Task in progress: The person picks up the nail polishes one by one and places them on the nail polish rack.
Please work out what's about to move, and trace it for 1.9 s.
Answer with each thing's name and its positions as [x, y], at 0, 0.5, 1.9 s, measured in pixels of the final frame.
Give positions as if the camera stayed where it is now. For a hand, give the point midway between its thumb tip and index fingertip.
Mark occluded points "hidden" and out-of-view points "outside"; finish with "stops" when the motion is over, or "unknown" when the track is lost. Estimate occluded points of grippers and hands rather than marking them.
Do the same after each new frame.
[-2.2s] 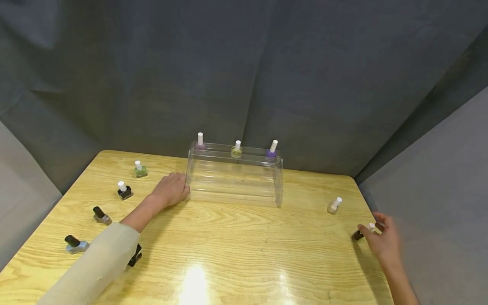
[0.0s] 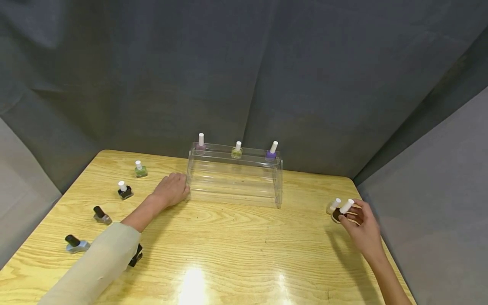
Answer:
dark brown nail polish with white cap: [342, 212] [322, 193] [247, 155]
right hand: [349, 207] [331, 189] [255, 151]

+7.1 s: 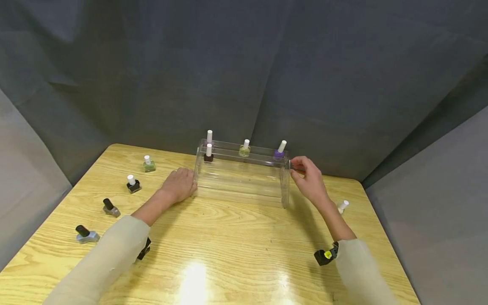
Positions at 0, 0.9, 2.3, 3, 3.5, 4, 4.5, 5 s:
cream nail polish with white cap: [342, 208] [342, 208] [339, 206] [334, 196] [316, 180] [295, 164] [274, 158] [258, 157]
right hand: [297, 167] [345, 183] [344, 203] [340, 193] [323, 178] [303, 163] [282, 156] [267, 155]

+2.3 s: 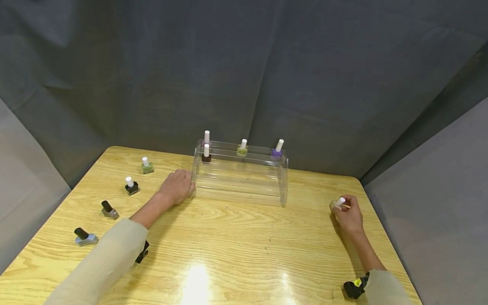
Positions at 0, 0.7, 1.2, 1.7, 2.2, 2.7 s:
cream nail polish with white cap: [337, 204] [332, 194] [313, 178] [292, 163] [271, 157] [255, 156]
right hand: [342, 201] [338, 191] [321, 176] [300, 162] [279, 155] [264, 154]

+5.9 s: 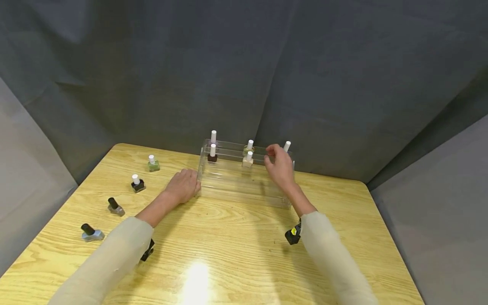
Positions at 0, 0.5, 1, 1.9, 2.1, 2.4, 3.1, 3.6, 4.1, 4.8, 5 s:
light blue nail polish with black cap: [91, 234] [91, 234] [91, 234] [91, 234] [91, 234] [91, 234] [91, 234] [91, 234] [92, 235] [115, 223] [126, 215]
left hand: [205, 180] [206, 180] [206, 179] [206, 181] [204, 178] [196, 172] [119, 194] [106, 225] [109, 228] [128, 216] [140, 209]
right hand: [272, 153] [298, 169] [298, 190] stops

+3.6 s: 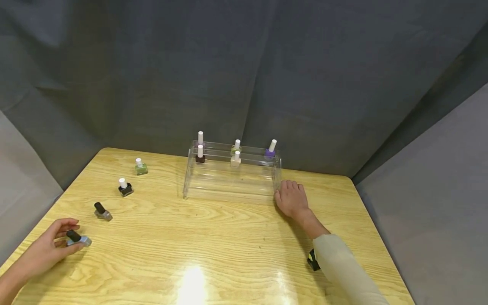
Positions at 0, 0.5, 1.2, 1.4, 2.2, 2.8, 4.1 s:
light blue nail polish with black cap: [78, 240] [78, 240] [102, 227] [113, 217] [167, 187] [195, 173] [254, 168]
left hand: [93, 229] [97, 232] [116, 219] [128, 212] [179, 184] [208, 172] [264, 167]

